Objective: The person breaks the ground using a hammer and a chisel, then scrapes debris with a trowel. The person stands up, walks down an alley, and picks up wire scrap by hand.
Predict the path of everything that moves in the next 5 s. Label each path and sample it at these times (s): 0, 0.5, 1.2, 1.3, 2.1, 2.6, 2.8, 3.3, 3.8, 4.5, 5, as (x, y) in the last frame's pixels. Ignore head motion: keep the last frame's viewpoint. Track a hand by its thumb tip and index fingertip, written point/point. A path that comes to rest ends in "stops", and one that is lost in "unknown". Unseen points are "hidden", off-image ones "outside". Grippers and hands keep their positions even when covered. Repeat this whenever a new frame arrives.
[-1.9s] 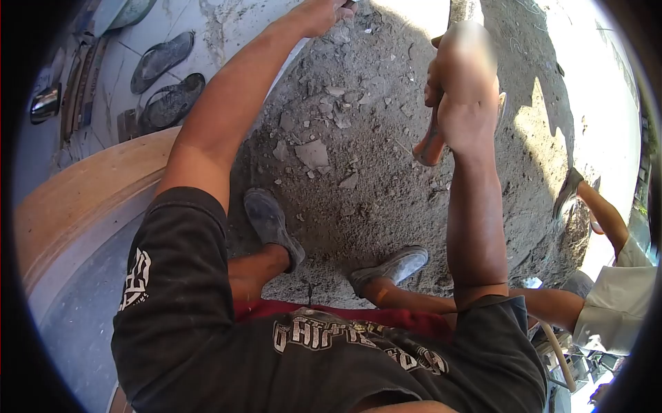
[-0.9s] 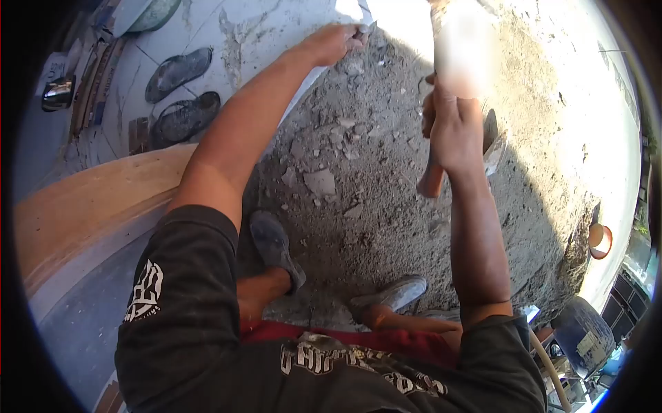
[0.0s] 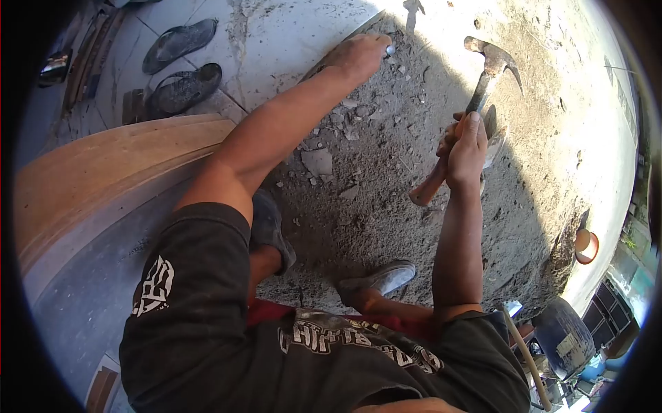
claw hammer with orange handle: (473, 112) (468, 109) (435, 79) (450, 76) (486, 146) (477, 150) (478, 152) (477, 157) (472, 156) (470, 142) (457, 144)
steel chisel: (385, 50) (387, 29) (380, 13) (380, 12) (419, 86) (395, 64) (385, 56) (362, 37) (374, 26) (413, 93) (401, 114)
left hand: (375, 53)/(381, 46) (388, 33)/(386, 28) (386, 24)/(380, 19) (386, 21)/(382, 16) (412, 88)/(424, 85) (380, 31)/(369, 28) (386, 17)/(384, 28) outside/(361, 11) (391, 21)/(382, 29) (429, 90)/(415, 86) (417, 119)/(405, 116)
right hand: (475, 119)/(454, 123) (471, 110)/(450, 118) (438, 78)/(434, 85) (454, 63)/(448, 76) (490, 151)/(468, 153) (481, 152)/(459, 153) (481, 152)/(458, 153) (481, 156)/(459, 158) (471, 154)/(453, 159) (467, 146)/(452, 150) (452, 150)/(440, 153)

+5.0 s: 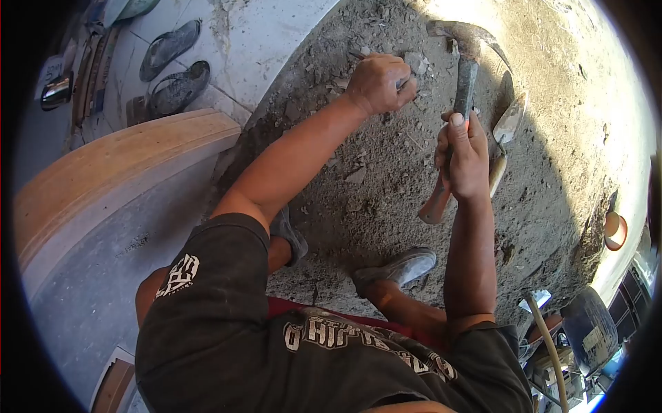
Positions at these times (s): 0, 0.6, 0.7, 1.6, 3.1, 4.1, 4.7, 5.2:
claw hammer with orange handle: (461, 108) (453, 130) (433, 128) (412, 148) (439, 142) (417, 126) (403, 138) (389, 111)
steel chisel: (396, 83) (391, 46) (390, 50) (387, 56) (366, 68) hidden hidden hidden
left hand: (415, 86)/(401, 85) (407, 44)/(391, 47) (403, 43)/(387, 46) (389, 59)/(391, 49) (382, 63)/(365, 63) (338, 41)/(328, 44) (328, 40)/(317, 42) (322, 46)/(326, 41)
right hand: (455, 115)/(444, 122) (440, 139)/(424, 137) (419, 140)/(408, 141) (410, 146)/(390, 145) (437, 146)/(416, 148) (416, 124)/(398, 132) (407, 104)/(395, 121) (374, 79)/(382, 88)

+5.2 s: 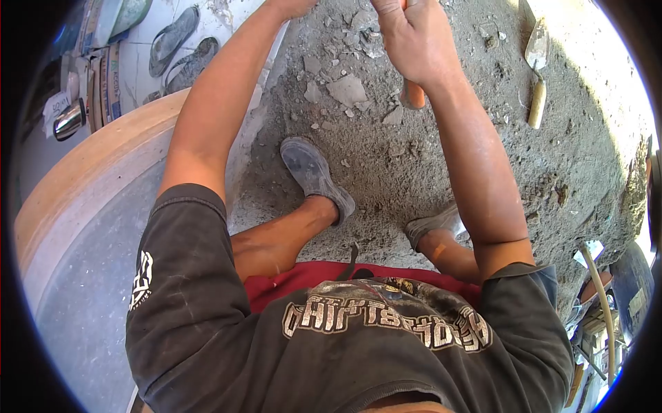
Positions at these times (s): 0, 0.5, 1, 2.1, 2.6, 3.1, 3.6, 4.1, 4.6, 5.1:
claw hammer with orange handle: (405, 15) (388, 28) (412, 28) (385, 38) (435, 22) (430, 27) (436, 14) (451, 3) outside outside
steel chisel: hidden outside outside (306, 3) outside (353, 57) (354, 56) outside outside outside
left hand: outside outside (320, 3)/(318, 6) (327, 3)/(315, 5) outside/(354, 3) (371, 47)/(356, 51) (385, 54)/(367, 59) outside outside outside
right hand: outside (375, 21)/(395, 34) (398, 26)/(411, 49) (374, 33)/(394, 47) (426, 16)/(418, 35) (424, 24)/(418, 43) (430, 11)/(422, 29) (452, 6)/(436, 21) outside outside

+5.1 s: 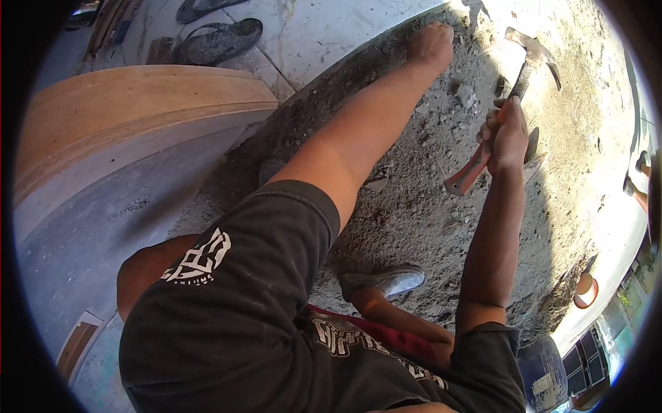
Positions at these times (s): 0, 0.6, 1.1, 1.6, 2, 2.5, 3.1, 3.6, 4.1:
claw hammer with orange handle: (513, 101) (485, 147) (507, 195) (503, 212) (511, 193) (520, 185) (466, 158) (463, 179) (508, 169)
steel chisel: (441, 37) (412, 112) (398, 122) (385, 121) (381, 130) (389, 180) (417, 240) (184, 364) (451, 112)
left hand: (440, 44)/(444, 41) (436, 116)/(422, 114) (422, 124)/(404, 120) (406, 122)/(393, 119) (405, 125)/(387, 126) (416, 178)/(396, 184) (440, 238)/(412, 241) (222, 361)/(204, 361) (477, 133)/(476, 116)
right hand: (514, 99)/(494, 103) (495, 137)/(474, 139) (498, 150)/(478, 150) (490, 154)/(470, 154) (484, 137)/(471, 139) (478, 140)/(477, 144) (433, 113)/(432, 106) (432, 131)/(439, 118) (504, 146)/(490, 142)

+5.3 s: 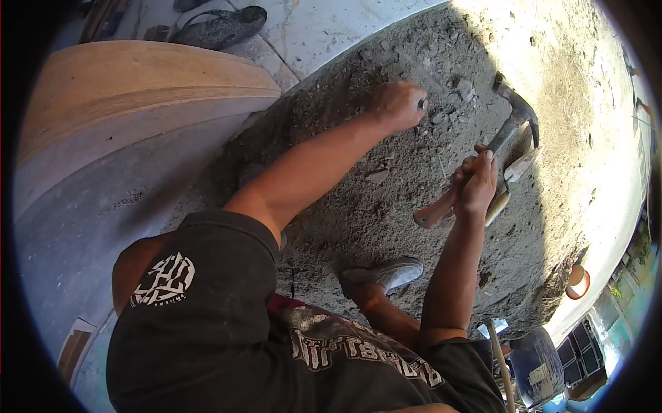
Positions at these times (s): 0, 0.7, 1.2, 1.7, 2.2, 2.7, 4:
claw hammer with orange handle: (492, 148) (464, 134) (444, 139) (379, 184) (394, 200) stops
steel chisel: (414, 102) (363, 135) (359, 137) (339, 273) (289, 307) (234, 360) (191, 398)
pointed trowel with wooden handle: (513, 176) (513, 176) (513, 176) (513, 176) (510, 177) (308, 183) (382, 94)
left hand: (424, 109)/(419, 102) (387, 145)/(370, 142) (378, 149)/(362, 147) (355, 292)/(341, 281) (311, 313)/(280, 312) (278, 369)/(241, 367) (265, 401)/(216, 388)
right hand: (490, 152)/(476, 148) (462, 132)/(450, 132) (436, 135)/(430, 144) (385, 190)/(387, 172) (496, 194)/(508, 204) (345, 203)/(360, 190) (382, 131)/(389, 144)

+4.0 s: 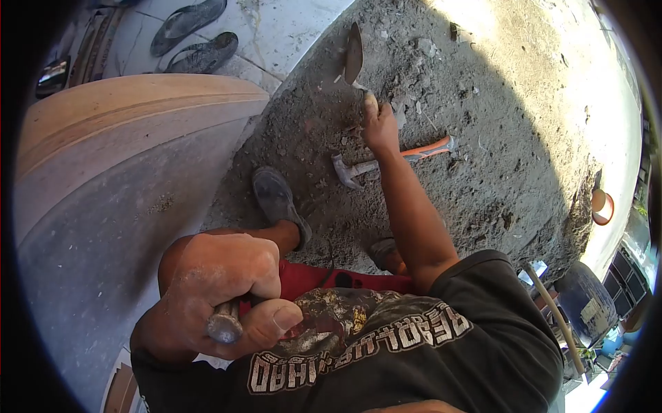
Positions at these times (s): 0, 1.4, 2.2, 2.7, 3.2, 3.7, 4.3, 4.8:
steel chisel: (225, 320) (201, 298) (216, 296) (200, 294) (194, 228) (507, 179) (441, 257) (442, 245)
pointed trowel with wooden handle: (354, 72) (372, 40) (409, 13) (451, 46) (459, 95) (463, 121) (451, 123) (483, 101)
left hand: (298, 309)/(251, 307) (275, 297)/(230, 294) (290, 300)/(243, 296) (280, 291)/(243, 291) (311, 242)/(255, 238) (558, 190)/(508, 215) (462, 271)/(436, 266) (465, 261)/(437, 256)
right hand: (363, 102)/(374, 113) (386, 63)/(395, 72) (418, 37)/(423, 49) (450, 69)/(454, 81) (460, 119)/(459, 132) (461, 151)/(464, 161) (445, 152)/(452, 159) (484, 122)/(486, 132)

